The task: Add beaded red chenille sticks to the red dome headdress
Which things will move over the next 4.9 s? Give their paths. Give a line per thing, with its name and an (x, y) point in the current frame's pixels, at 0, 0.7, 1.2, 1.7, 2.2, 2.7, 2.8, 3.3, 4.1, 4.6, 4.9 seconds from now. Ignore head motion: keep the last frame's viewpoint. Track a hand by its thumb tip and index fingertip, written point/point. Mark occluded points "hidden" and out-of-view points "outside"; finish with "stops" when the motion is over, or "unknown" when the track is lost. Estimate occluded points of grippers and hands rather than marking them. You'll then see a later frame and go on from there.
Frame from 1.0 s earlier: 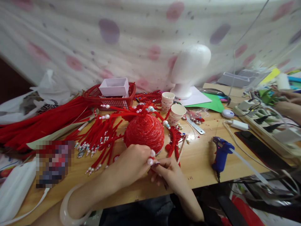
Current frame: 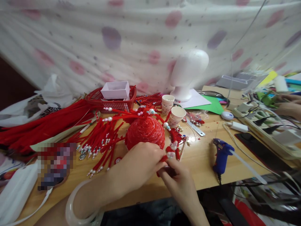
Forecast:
bunch of beaded red chenille sticks: (167, 157) (208, 152) (193, 144) (191, 141) (184, 120) (167, 101) (167, 100) (169, 102) (169, 99) (160, 102) (159, 100)
left hand: (164, 161)/(160, 165) (126, 136)/(128, 129) (115, 133)/(114, 132) (133, 121)/(133, 114) (140, 118)/(146, 117) (141, 115)/(144, 114) (140, 115)/(144, 113) (140, 115)/(146, 116) (144, 113)/(146, 117) (143, 115)/(145, 119) (143, 117)/(148, 117)
right hand: (161, 168)/(159, 174) (174, 142)/(175, 142) (159, 139)/(162, 140) (161, 137)/(163, 140) (158, 122)/(155, 123) (148, 110)/(152, 113) (149, 110)/(152, 114) (153, 112)/(153, 115) (158, 111)/(154, 115) (154, 113)/(151, 117) unknown

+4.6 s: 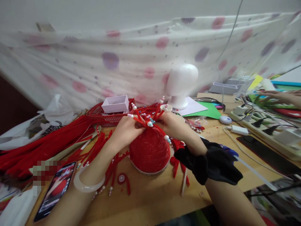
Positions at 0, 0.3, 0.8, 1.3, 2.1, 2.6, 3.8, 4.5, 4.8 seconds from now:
bunch of beaded red chenille sticks: (159, 113) (158, 112) (157, 110) (156, 124) (162, 125) (163, 118) (169, 120) (170, 116) (171, 119)
left hand: (144, 127)/(146, 131) (144, 129)/(148, 128) (143, 134)/(145, 131) (142, 137)/(144, 130) (143, 134)/(146, 127) (140, 137)/(137, 139) (152, 141)/(152, 130) (151, 140)/(155, 132) (150, 140)/(154, 132)

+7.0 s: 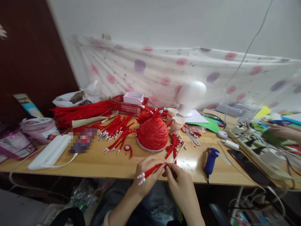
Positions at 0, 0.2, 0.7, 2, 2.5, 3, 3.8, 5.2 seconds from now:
bunch of beaded red chenille sticks: (151, 171) (151, 171) (143, 175) (144, 163) (146, 163) (146, 164) (144, 164) (147, 165)
blue hot glue gun: (211, 159) (211, 159) (211, 159) hidden (201, 201) (202, 204) (202, 205) (199, 203)
left hand: (162, 165)/(166, 165) (161, 165)/(165, 165) (155, 163)/(158, 165) (157, 162)/(153, 160) (159, 164)/(154, 162) (160, 164)/(153, 162) (158, 164)/(152, 162) (157, 163)/(152, 159)
right hand: (166, 166)/(162, 171) (165, 169)/(159, 172) (209, 162)/(225, 169) unknown

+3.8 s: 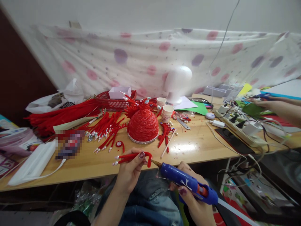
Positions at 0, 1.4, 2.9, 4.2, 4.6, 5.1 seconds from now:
bunch of beaded red chenille sticks: (132, 156) (137, 157) (138, 159) (133, 143) (144, 140) (156, 144)
blue hot glue gun: (188, 183) (185, 182) (183, 182) (207, 136) stops
left hand: (144, 154)/(141, 153) (148, 153)/(142, 151) (147, 155)/(142, 152) (151, 140)/(148, 141) (155, 132)/(157, 133) (158, 135)/(160, 141)
right hand: (179, 186)/(175, 192) (182, 184)/(174, 191) (179, 186)/(171, 193) (207, 181)/(208, 181) (161, 145)/(157, 133) (161, 143)/(152, 138)

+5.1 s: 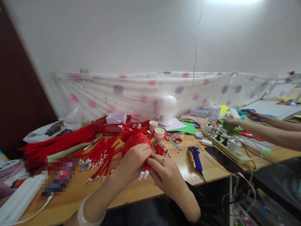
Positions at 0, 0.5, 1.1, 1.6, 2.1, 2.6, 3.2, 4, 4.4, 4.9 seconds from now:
bunch of beaded red chenille sticks: (146, 167) (166, 151) (153, 126) (149, 121) (146, 121) (143, 121) (140, 123) (139, 123) stops
thin pale stick: (160, 175) (160, 175) (160, 175) (160, 175) (160, 175) (160, 175) (160, 175) (160, 175) (153, 136) (143, 133)
left hand: (148, 158)/(150, 164) (145, 144)/(154, 147) (137, 133)/(147, 128) (134, 129)/(143, 122) (133, 129)/(142, 120) (137, 125)/(142, 118) (140, 123)/(143, 121) stops
right hand: (150, 166)/(143, 161) (163, 149)/(158, 146) (153, 125)/(152, 129) (146, 122)/(145, 126) (143, 124)/(141, 125) (141, 125)/(139, 127) (147, 127)/(146, 127) (168, 160)/(169, 167) (158, 141)/(157, 146) (149, 134)/(146, 135)

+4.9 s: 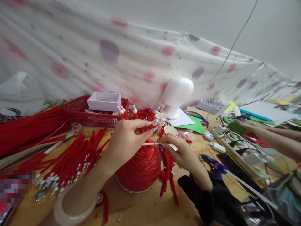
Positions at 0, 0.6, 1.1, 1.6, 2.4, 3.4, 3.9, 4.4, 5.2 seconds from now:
thin pale stick: (154, 144) (154, 146) (157, 147) (162, 146) (163, 146) (160, 144) (163, 146) (165, 143) (161, 144)
left hand: (153, 129)/(156, 126) (155, 130)/(159, 130) (154, 132)/(160, 129) (154, 129)/(160, 128) (154, 130)/(157, 133) (153, 130)/(156, 133) (154, 130)/(157, 133) (153, 130)/(154, 135) (152, 130)/(154, 133)
right hand: (164, 144)/(158, 145) (162, 144)/(160, 149) (168, 144)/(166, 146) (172, 144)/(170, 147) (174, 144)/(171, 146) (173, 144)/(168, 146) (173, 145)/(170, 147) (175, 145)/(170, 144) (173, 144)/(168, 143)

